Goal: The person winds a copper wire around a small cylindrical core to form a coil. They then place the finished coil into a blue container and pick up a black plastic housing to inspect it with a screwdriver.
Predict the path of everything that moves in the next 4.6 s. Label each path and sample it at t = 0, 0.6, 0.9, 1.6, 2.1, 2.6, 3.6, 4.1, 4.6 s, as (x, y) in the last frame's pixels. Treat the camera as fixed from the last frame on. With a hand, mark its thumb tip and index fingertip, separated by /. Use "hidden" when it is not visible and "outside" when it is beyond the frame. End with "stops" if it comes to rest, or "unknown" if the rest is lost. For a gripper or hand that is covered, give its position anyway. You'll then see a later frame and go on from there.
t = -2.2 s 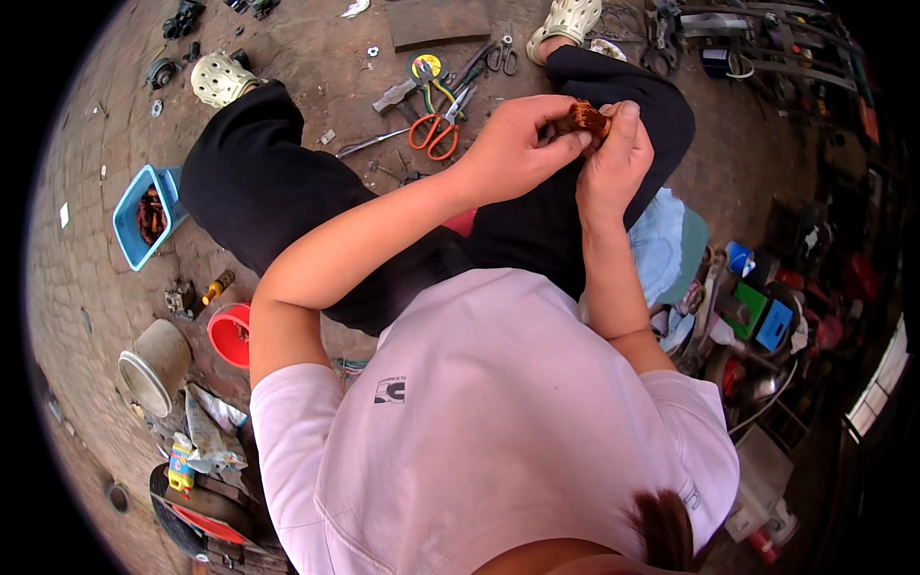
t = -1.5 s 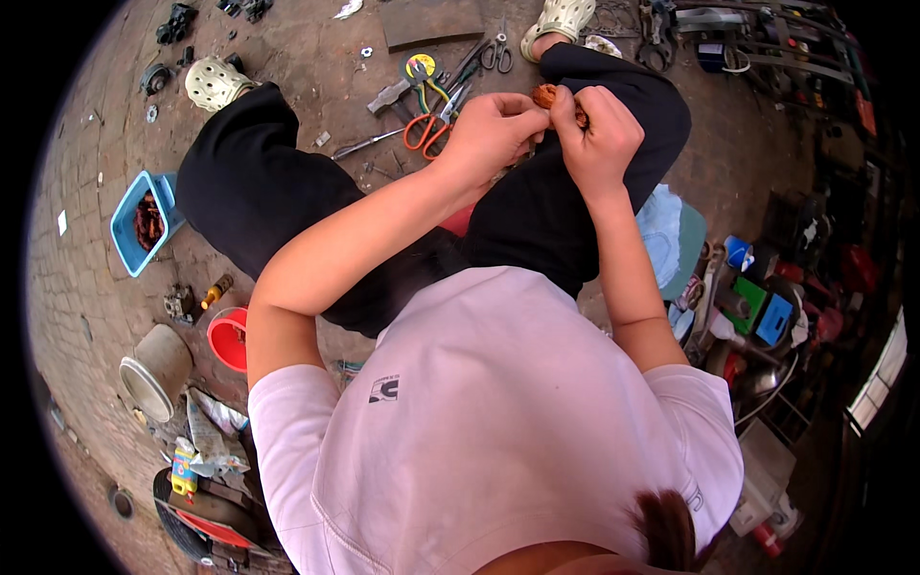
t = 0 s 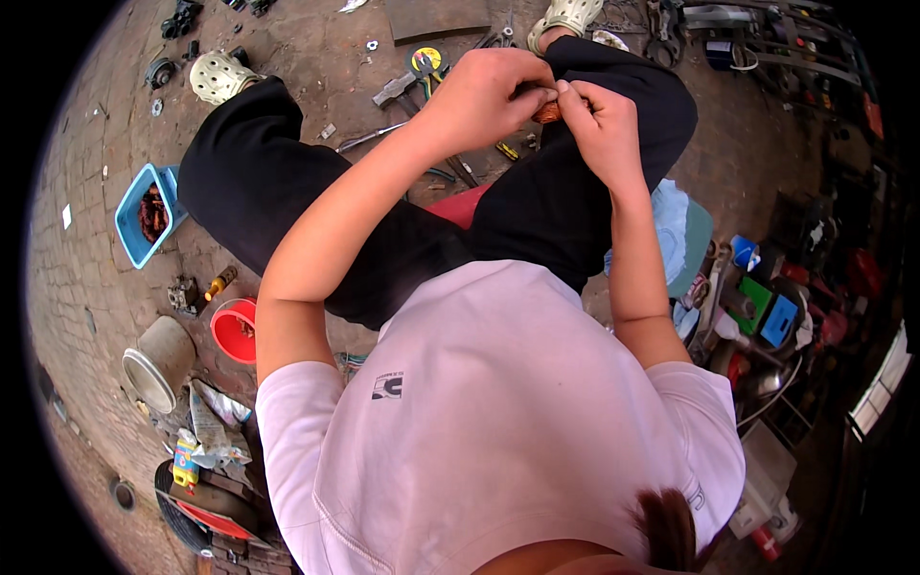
copper wire coil: (549, 111) (562, 91) (572, 122) (571, 93) (576, 104) (551, 109) (538, 143) (569, 103) (564, 98)
left hand: (549, 93)/(545, 83) (557, 113)/(552, 111) (557, 106)/(553, 107) (558, 128)/(552, 125) (560, 114)/(564, 116) (532, 96)/(532, 89) (543, 140)/(547, 145) (564, 125)/(577, 75) (547, 111)/(570, 78)
right hand: (561, 85)/(564, 105) (579, 73)/(581, 98) (589, 86)/(581, 116) (595, 71)/(590, 104) (599, 77)/(581, 107) (565, 92)/(581, 115) (555, 107)/(561, 128) (593, 77)/(583, 100) (627, 90)/(577, 90)

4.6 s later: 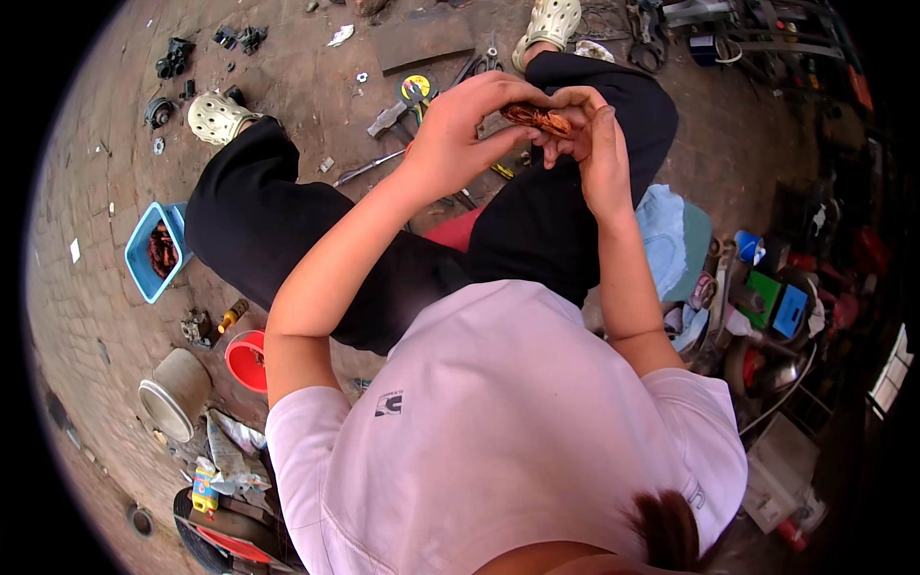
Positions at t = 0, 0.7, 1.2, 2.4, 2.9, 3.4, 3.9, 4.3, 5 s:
copper wire coil: (540, 119) (534, 119) (525, 135) (522, 93) (525, 99) (530, 97) (523, 101) (525, 110) (536, 116)
left hand: (526, 134)/(543, 99) (510, 108)/(525, 95) (507, 112)/(521, 104) (516, 105)/(518, 111) (488, 67)/(500, 60) (508, 118)/(529, 78) (519, 114)/(528, 87) (521, 126)/(532, 100) (525, 131)/(535, 105)
right hand: (600, 104)/(554, 109) (551, 129)/(550, 110) (535, 140)/(535, 124) (536, 109)/(545, 98) (536, 115)/(543, 104) (553, 108)/(545, 100) (550, 112)/(538, 101) (545, 120)/(544, 112) (543, 128)/(557, 114)

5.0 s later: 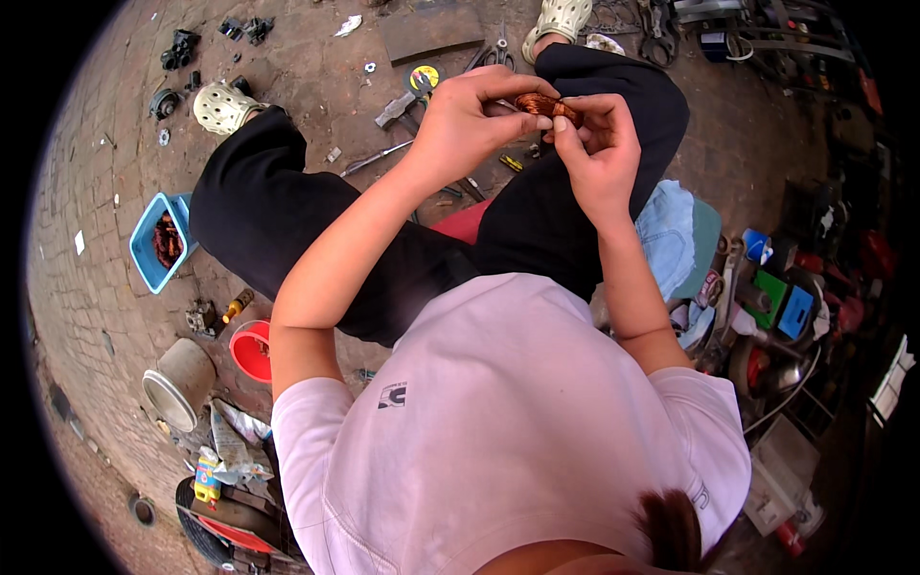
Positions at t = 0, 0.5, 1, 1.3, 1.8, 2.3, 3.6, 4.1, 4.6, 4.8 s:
copper wire coil: (548, 108) (541, 110) (544, 107) (552, 136) (548, 111) (518, 108) (512, 132) (519, 143) (444, 120) (254, 161)
left hand: (537, 123)/(547, 97) (538, 117)/(542, 98) (551, 124)/(558, 98) (535, 146)/(546, 125) (529, 123)/(539, 102) (509, 115)/(528, 84) (509, 182)/(503, 144) (510, 177)/(507, 151) (414, 166)/(412, 140) (241, 215)/(241, 192)
right hand: (555, 120)/(570, 106) (549, 123)/(562, 101) (561, 108)/(559, 127) (543, 141)/(571, 137) (546, 120)/(562, 112) (535, 107)/(533, 100) (566, 116)/(521, 104) (547, 124)/(528, 109) (469, 109)/(419, 76) (458, 64)/(408, 52)

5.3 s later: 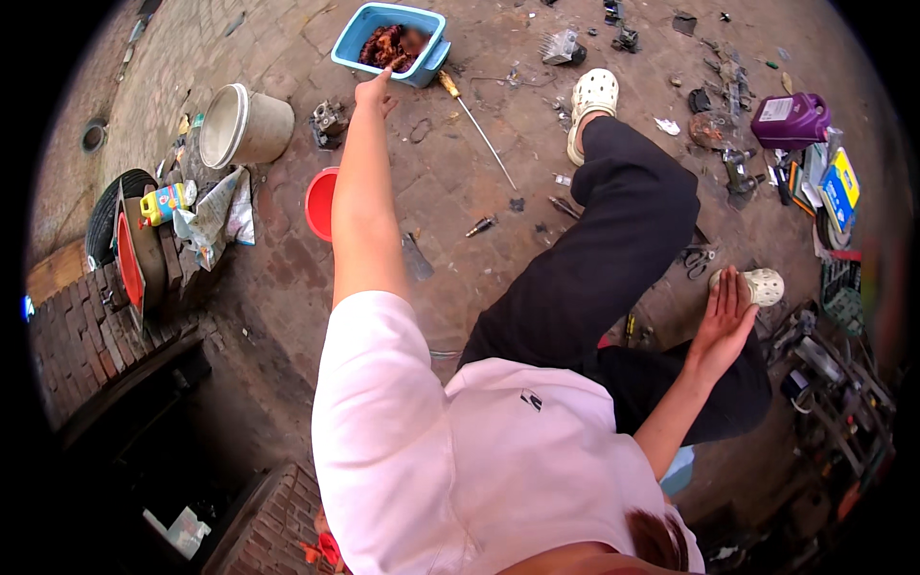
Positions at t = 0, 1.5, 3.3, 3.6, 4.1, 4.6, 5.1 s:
small dark strip with metal contacts: hidden hidden hidden hidden hidden (731, 201) (713, 136)
left hand: (392, 70)/(387, 80) (665, 96)/(660, 85) (679, 178)/(688, 161) (683, 183)/(693, 168) (679, 202)/(692, 185) (739, 193)/(734, 171) (723, 126)/(729, 131)
right hand: (756, 307)/(740, 274) (650, 262)/(646, 266) (660, 261)/(661, 271) (672, 264)/(670, 266) (658, 263)/(655, 271) (724, 197)/(732, 191) (776, 66)/(790, 76)

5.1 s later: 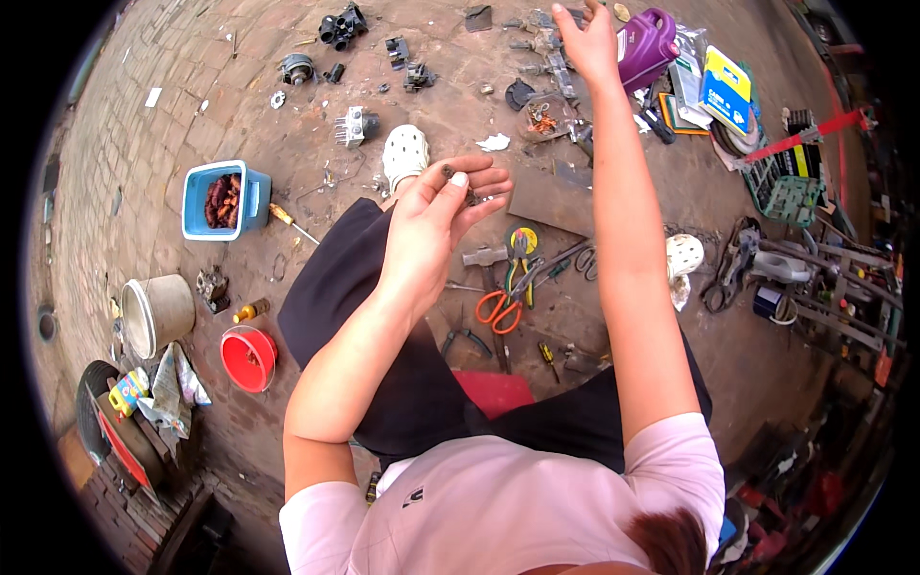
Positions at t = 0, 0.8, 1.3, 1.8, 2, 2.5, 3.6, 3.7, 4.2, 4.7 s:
small dark strip with metal contacts: (463, 185) (553, 418) (558, 473) (549, 463) (536, 410) (524, 265) hidden hidden hidden hidden
black plastic switch housing: (657, 125) (657, 125) (657, 125) (657, 125) (657, 125) (657, 125) (653, 125) (652, 125) (642, 159) (643, 344)
left hand: (465, 169)/(488, 159) (533, 427)/(543, 401) (537, 481)/(547, 454) (526, 462)/(542, 441) (523, 410)/(530, 376) (456, 248)/(460, 209) (485, 311)/(491, 276) (493, 293)/(498, 258) (538, 308)/(555, 274) outside
right hand: (557, 15)/(585, 13) (576, 431)/(597, 409) (571, 478)/(606, 471) (565, 468)/(584, 478) (552, 418)/(569, 414) (533, 260)/(527, 260) (648, 150)/(664, 144) (652, 144)/(666, 135) (636, 182)/(636, 174) (662, 330)/(604, 299)

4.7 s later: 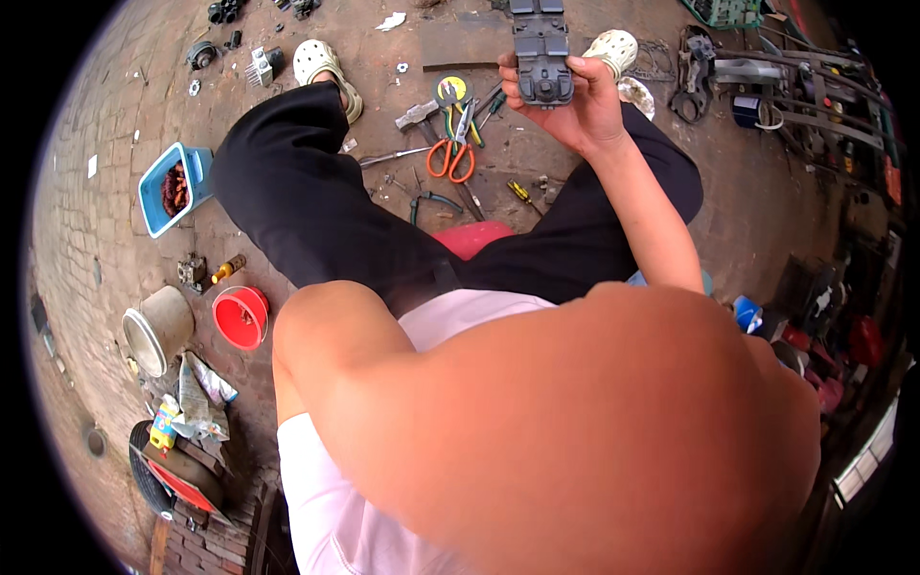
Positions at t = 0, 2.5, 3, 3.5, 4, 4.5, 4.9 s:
black plastic switch housing: (542, 47) (320, 224) (345, 94) (307, 12) (315, 3) outside outside
left hand: (688, 450)/(738, 428) (357, 155)/(338, 136) (358, 92)/(344, 84) (282, 13)/(295, 5) (238, 56)/(281, 36) (260, 47)/(312, 30) (273, 49)/(320, 30)

